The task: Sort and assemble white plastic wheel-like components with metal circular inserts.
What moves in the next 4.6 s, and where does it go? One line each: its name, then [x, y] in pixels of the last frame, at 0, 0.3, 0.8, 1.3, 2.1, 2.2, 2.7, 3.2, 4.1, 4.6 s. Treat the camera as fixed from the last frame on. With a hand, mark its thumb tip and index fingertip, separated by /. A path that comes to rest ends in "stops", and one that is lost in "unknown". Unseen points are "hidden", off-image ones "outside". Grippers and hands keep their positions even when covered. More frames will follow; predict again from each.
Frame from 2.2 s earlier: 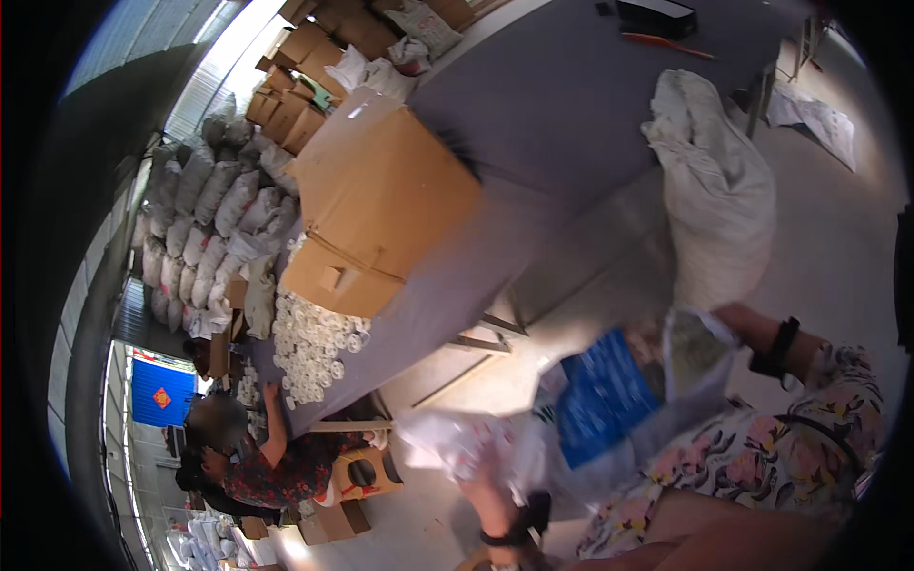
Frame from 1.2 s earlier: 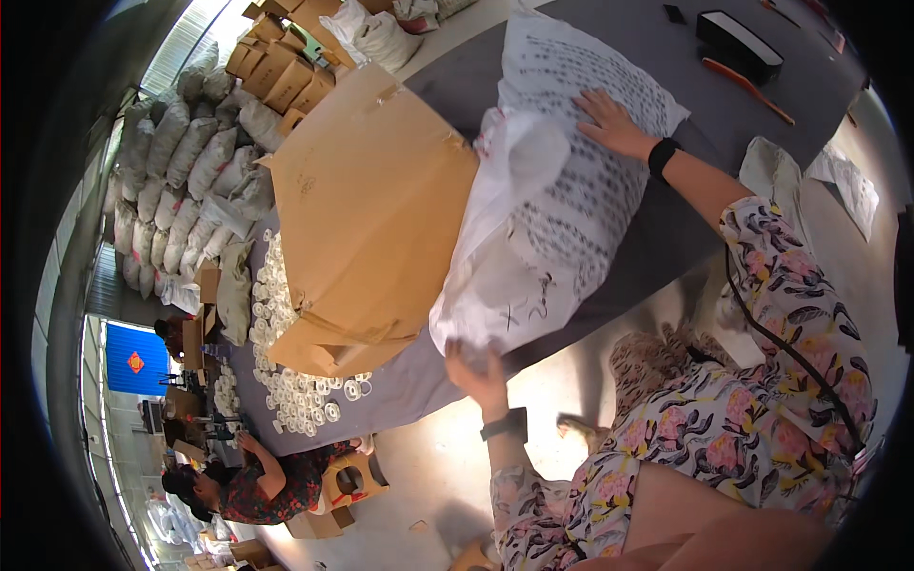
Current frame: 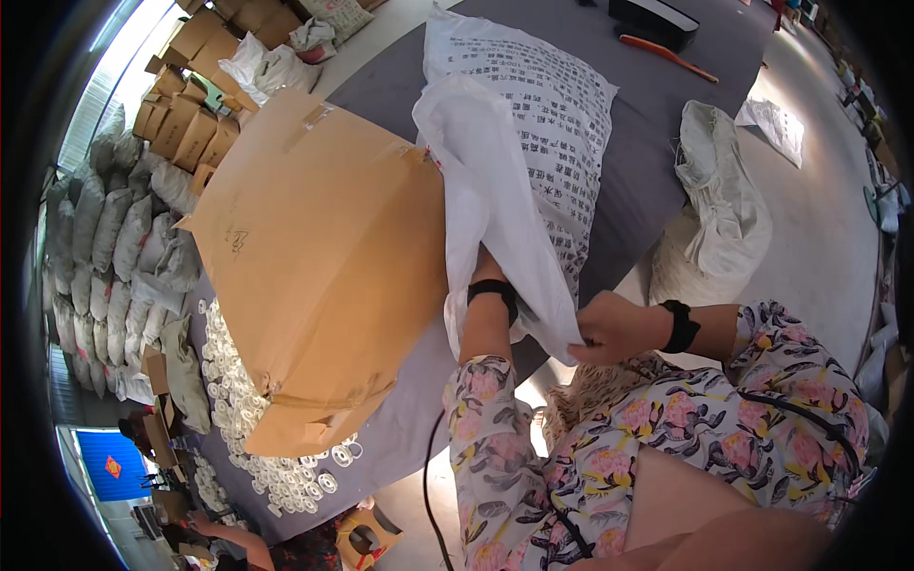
white woven sack with printing: [517, 164] [514, 172] [562, 136] [584, 135] [631, 168] stops
bunch of metal rings: hidden hidden hidden [584, 247] [581, 272] [585, 268] [589, 284] [570, 287] [562, 293] [529, 282]
left hand: [561, 210]/[538, 184] [594, 234]/[576, 207] [570, 275]/[570, 258] [578, 295]/[572, 276] [589, 303]/[548, 276] [593, 299]/[548, 275] [601, 321]/[560, 295] [593, 313]/[540, 297] [587, 317]/[531, 285] [551, 303]/[511, 278]
right hand: [570, 355]/[568, 339] [573, 349]/[574, 331] [565, 270]/[564, 264] [578, 205]/[572, 182] [574, 243]/[573, 205] [572, 236]/[575, 198] [564, 245]/[571, 215] [550, 255]/[556, 236] [532, 269]/[531, 277] [516, 244]/[503, 265]

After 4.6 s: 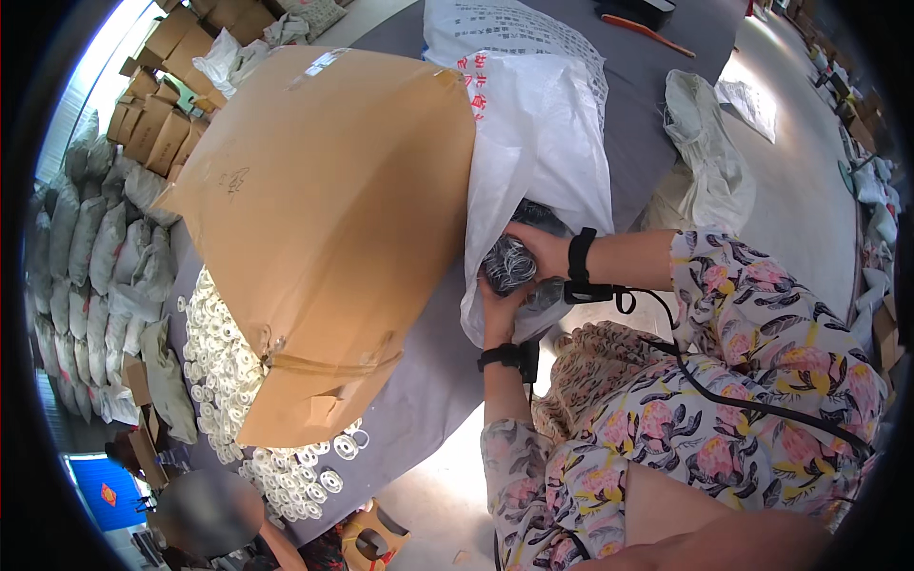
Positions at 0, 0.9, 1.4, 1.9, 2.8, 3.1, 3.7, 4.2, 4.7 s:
bunch of metal rings: [508, 264] [438, 415] [310, 384] [312, 374] [362, 436] [361, 441] [343, 438] [353, 444] [368, 442]
left hand: [532, 286]/[490, 260] [458, 448]/[404, 416] [315, 421]/[305, 411] [305, 409]/[288, 398] [348, 494]/[344, 491] [349, 487]/[342, 484] [332, 448]/[335, 437] [348, 448]/[350, 440] [363, 452]/[364, 447]
right hand: [495, 226]/[480, 247] [419, 397]/[407, 416] [295, 372]/[299, 359] [300, 363]/[300, 353] [354, 418]/[351, 421] [347, 425]/[345, 428] [340, 432]/[344, 426] [356, 445]/[365, 435] [372, 459]/[373, 439]

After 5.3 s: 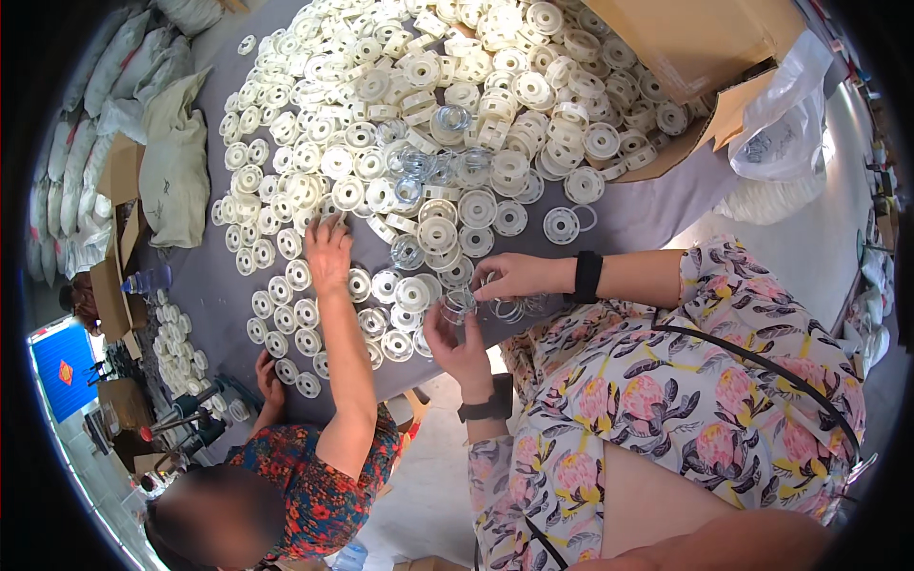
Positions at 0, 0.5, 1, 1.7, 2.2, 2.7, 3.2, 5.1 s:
bunch of metal rings: [463, 301] [467, 297] [461, 309] [472, 323] [464, 310] [486, 345] [498, 292] [467, 324]
left hand: [467, 311]/[440, 300] [450, 307]/[457, 296] [436, 315]/[454, 317] [443, 316]/[470, 326] [435, 322]/[454, 327] [431, 317]/[445, 321] [492, 313]/[461, 292] [429, 349]/[448, 340]
right hand: [478, 297]/[478, 287] [478, 291]/[466, 270] [470, 310]/[467, 298] [478, 331]/[456, 310] [461, 311]/[459, 309] [499, 354]/[475, 347] [486, 296]/[503, 296] [475, 332]/[476, 317]

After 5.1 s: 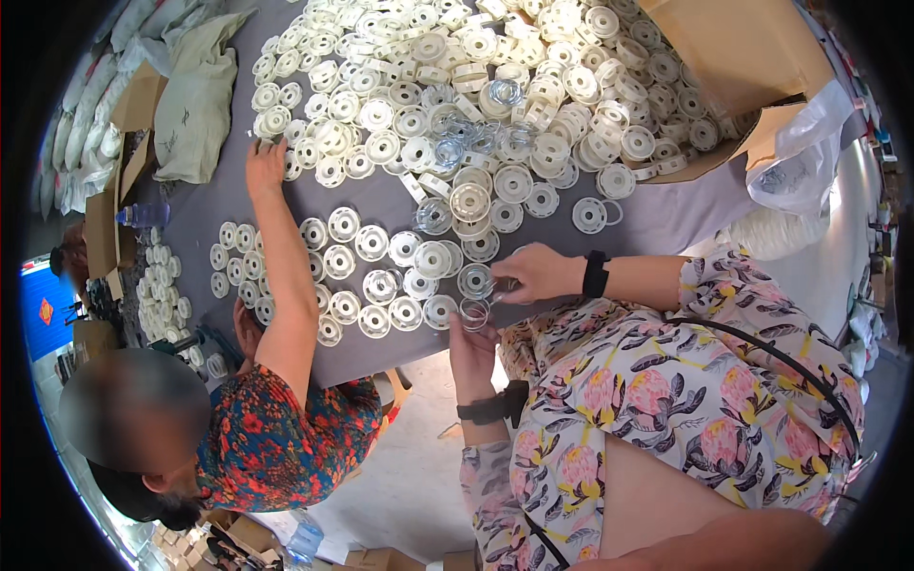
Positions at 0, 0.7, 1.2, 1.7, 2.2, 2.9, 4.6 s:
bunch of metal rings: [493, 293] [480, 291] [470, 291] [473, 302] [505, 280] [499, 300] [471, 258]
left hand: [449, 314]/[469, 308] [476, 309]/[496, 312] [445, 318]/[447, 304] [449, 330]/[448, 315] [453, 317]/[421, 306] [413, 324]/[390, 323] [439, 273]/[428, 256]
right hand: [501, 302]/[503, 287] [495, 333]/[476, 329] [474, 284]/[463, 276] [487, 311]/[491, 301] [494, 285]/[507, 275] [478, 286]/[480, 295] [478, 244]/[468, 248]

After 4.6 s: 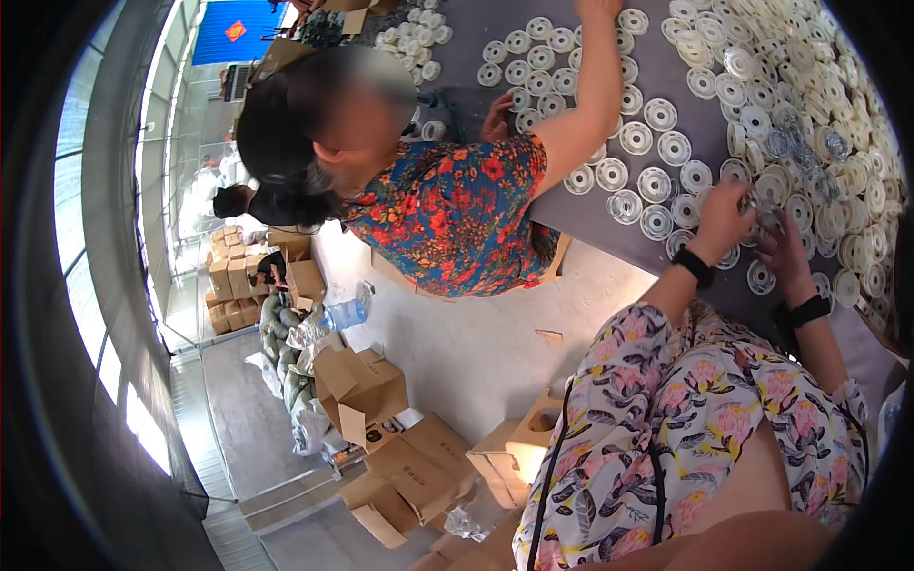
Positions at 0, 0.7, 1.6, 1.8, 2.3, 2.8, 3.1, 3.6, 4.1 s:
bunch of metal rings: [764, 221] [754, 263] [769, 263] [731, 244] [760, 251] [731, 235] [721, 239] [758, 224] [730, 224]
left hand: [740, 211]/[742, 191] [740, 277]/[736, 244] [669, 224]/[685, 230] [708, 230]/[706, 208] [631, 169]/[608, 151] [736, 248]/[733, 209] [729, 250]/[717, 226] [689, 202]/[679, 188] [727, 228]/[721, 196]
right hand: [773, 216]/[758, 211] [752, 246]/[744, 232] [757, 241]/[751, 236] [736, 230]/[725, 232] [765, 227]/[752, 232] [743, 219]/[731, 220] [735, 230]/[724, 227] [758, 207]/[750, 211] [743, 194]/[729, 211]

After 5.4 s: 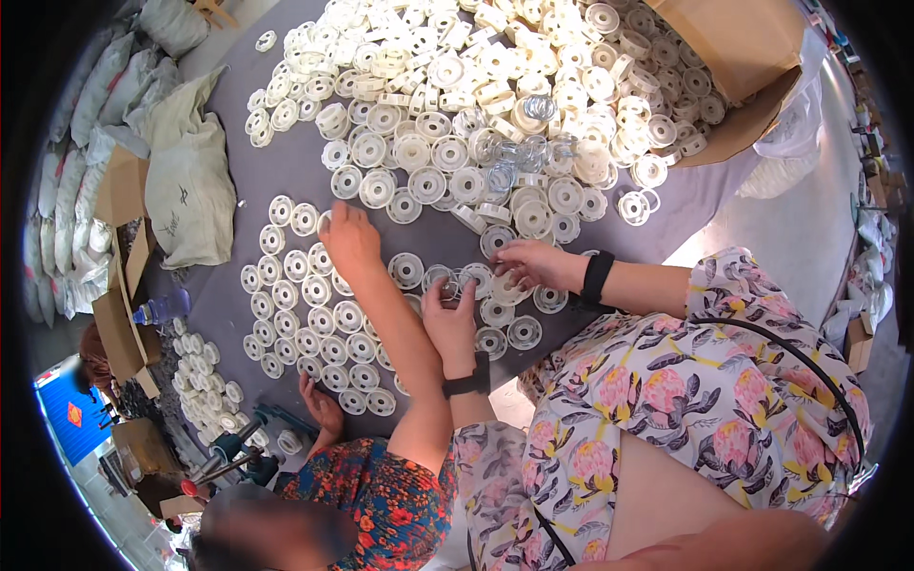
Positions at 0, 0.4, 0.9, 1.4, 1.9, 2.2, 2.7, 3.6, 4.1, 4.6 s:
bunch of metal rings: [508, 274] [538, 249] [544, 244] [545, 248] [547, 237] [530, 261] [497, 294] [514, 280] [527, 253] [532, 276]
left hand: [469, 283]/[444, 277] [415, 260]/[395, 250] [432, 286]/[415, 275] [467, 265]/[457, 257] [518, 224]/[507, 218] [537, 280]/[529, 271] [491, 304]/[498, 300] [515, 302]/[514, 292] [419, 307]/[391, 303] [492, 282]/[470, 257]
right hand: [502, 252]/[496, 260] [533, 237]/[523, 246] [547, 230]/[537, 238] [545, 233]/[537, 243] [557, 222]/[543, 230] [527, 247]/[524, 258] [500, 301]/[505, 282] [508, 255]/[506, 254] [520, 232]/[522, 240] [520, 262]/[525, 275]

